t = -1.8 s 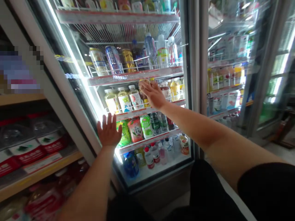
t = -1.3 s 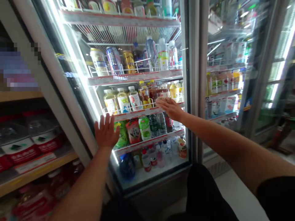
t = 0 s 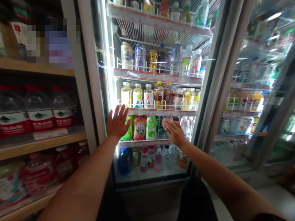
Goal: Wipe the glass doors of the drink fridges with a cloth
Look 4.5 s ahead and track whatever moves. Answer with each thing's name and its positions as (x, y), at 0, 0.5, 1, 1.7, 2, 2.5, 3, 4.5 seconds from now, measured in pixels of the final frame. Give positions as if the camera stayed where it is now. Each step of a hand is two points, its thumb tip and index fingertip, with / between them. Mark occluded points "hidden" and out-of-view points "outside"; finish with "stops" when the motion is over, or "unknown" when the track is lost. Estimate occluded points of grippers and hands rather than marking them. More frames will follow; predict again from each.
crumpled beige cloth: (167, 123) (150, 129) (135, 141) (147, 144) (161, 128) (176, 137) (187, 115) (153, 98)
right hand: (166, 130)/(160, 125) (152, 135)/(144, 130) (136, 146)/(130, 143) (149, 146)/(144, 145) (164, 133)/(157, 129) (178, 139)/(172, 136) (184, 122)/(180, 114) (156, 102)/(149, 94)

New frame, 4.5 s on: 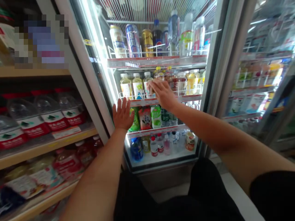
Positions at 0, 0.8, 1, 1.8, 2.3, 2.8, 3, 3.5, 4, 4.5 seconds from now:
crumpled beige cloth: (153, 86) (135, 85) (149, 74) (162, 91) (170, 89) (199, 76) (186, 86) (177, 70) (178, 92) (186, 78)
left hand: (134, 111)/(130, 100) (133, 110)/(129, 100) (134, 111)/(129, 101) (132, 110)/(128, 99) (133, 103)/(127, 91) (135, 94)/(131, 79) (138, 84)/(133, 65) (150, 81)/(148, 62) (154, 78)/(151, 60) (157, 90)/(156, 74)
right hand: (157, 90)/(149, 83) (140, 85)/(130, 81) (151, 83)/(141, 75) (165, 95)/(156, 89) (174, 95)/(167, 89) (200, 83)/(200, 71) (187, 92)/(185, 82) (183, 75)/(182, 60) (181, 99)/(176, 91) (187, 87)/(186, 75)

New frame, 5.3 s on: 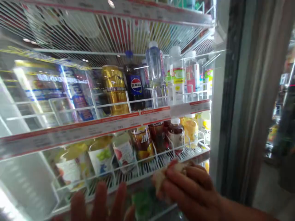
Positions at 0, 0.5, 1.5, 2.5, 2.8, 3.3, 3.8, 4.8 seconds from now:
crumpled beige cloth: (167, 177) (120, 25) hidden outside hidden hidden outside (118, 11)
right hand: (170, 200)/(160, 192) (143, 41)/(111, 9) unknown

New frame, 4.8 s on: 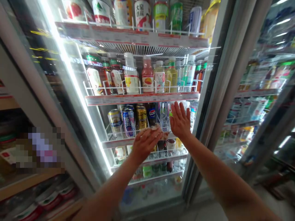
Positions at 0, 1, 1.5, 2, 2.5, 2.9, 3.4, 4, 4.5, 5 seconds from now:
crumpled beige cloth: (157, 133) (130, 145) (129, 142) (130, 148) (133, 128) (118, 112) (120, 98) (139, 112) (139, 119) (138, 127)
left hand: (151, 133)/(159, 128) (125, 146)/(134, 140) (127, 144)/(133, 140) (124, 150)/(132, 143) (132, 137)/(138, 127) (122, 125)/(129, 114) (123, 112)/(130, 101) (140, 121)/(145, 110) (142, 127)/(144, 115) (141, 133)/(144, 121)

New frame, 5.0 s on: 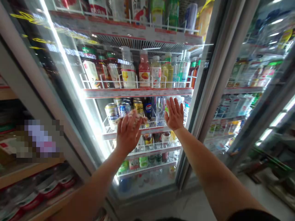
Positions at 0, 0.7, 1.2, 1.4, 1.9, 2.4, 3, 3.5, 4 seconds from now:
crumpled beige cloth: (135, 119) (101, 109) (98, 121) (111, 129) (121, 121) (124, 114) (145, 104) (148, 90) (151, 98)
left hand: (137, 125)/(140, 114) (118, 124)/(109, 111) (107, 134)/(105, 123) (114, 139)/(114, 127) (118, 128)/(122, 118) (122, 121)/(124, 110) (140, 111)/(149, 104) (146, 98)/(154, 89) (143, 105)/(140, 85)
right hand: (166, 111)/(166, 100) (166, 112)/(166, 99) (166, 112)/(166, 100) (166, 112)/(165, 100) (166, 112)/(165, 100) (166, 112)/(165, 100) (166, 112)/(165, 100) (166, 111)/(165, 99) (149, 110)/(145, 98)

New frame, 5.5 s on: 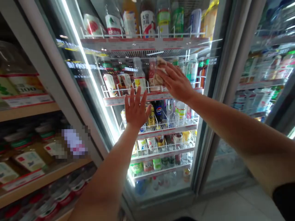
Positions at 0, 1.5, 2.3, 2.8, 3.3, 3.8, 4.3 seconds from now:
crumpled beige cloth: (160, 71) (193, 77) (182, 81) (178, 45) (171, 36) (170, 64) (158, 66)
left hand: (151, 105)/(146, 91) (151, 105)/(146, 91) (151, 105)/(146, 91) (147, 104)/(139, 90) stops
right hand: (166, 77)/(158, 66) (191, 91)/(184, 81) (184, 90)/(176, 82) (177, 63)/(169, 47) (169, 58)/(161, 43) (169, 79)/(160, 69) (159, 76)/(150, 65)

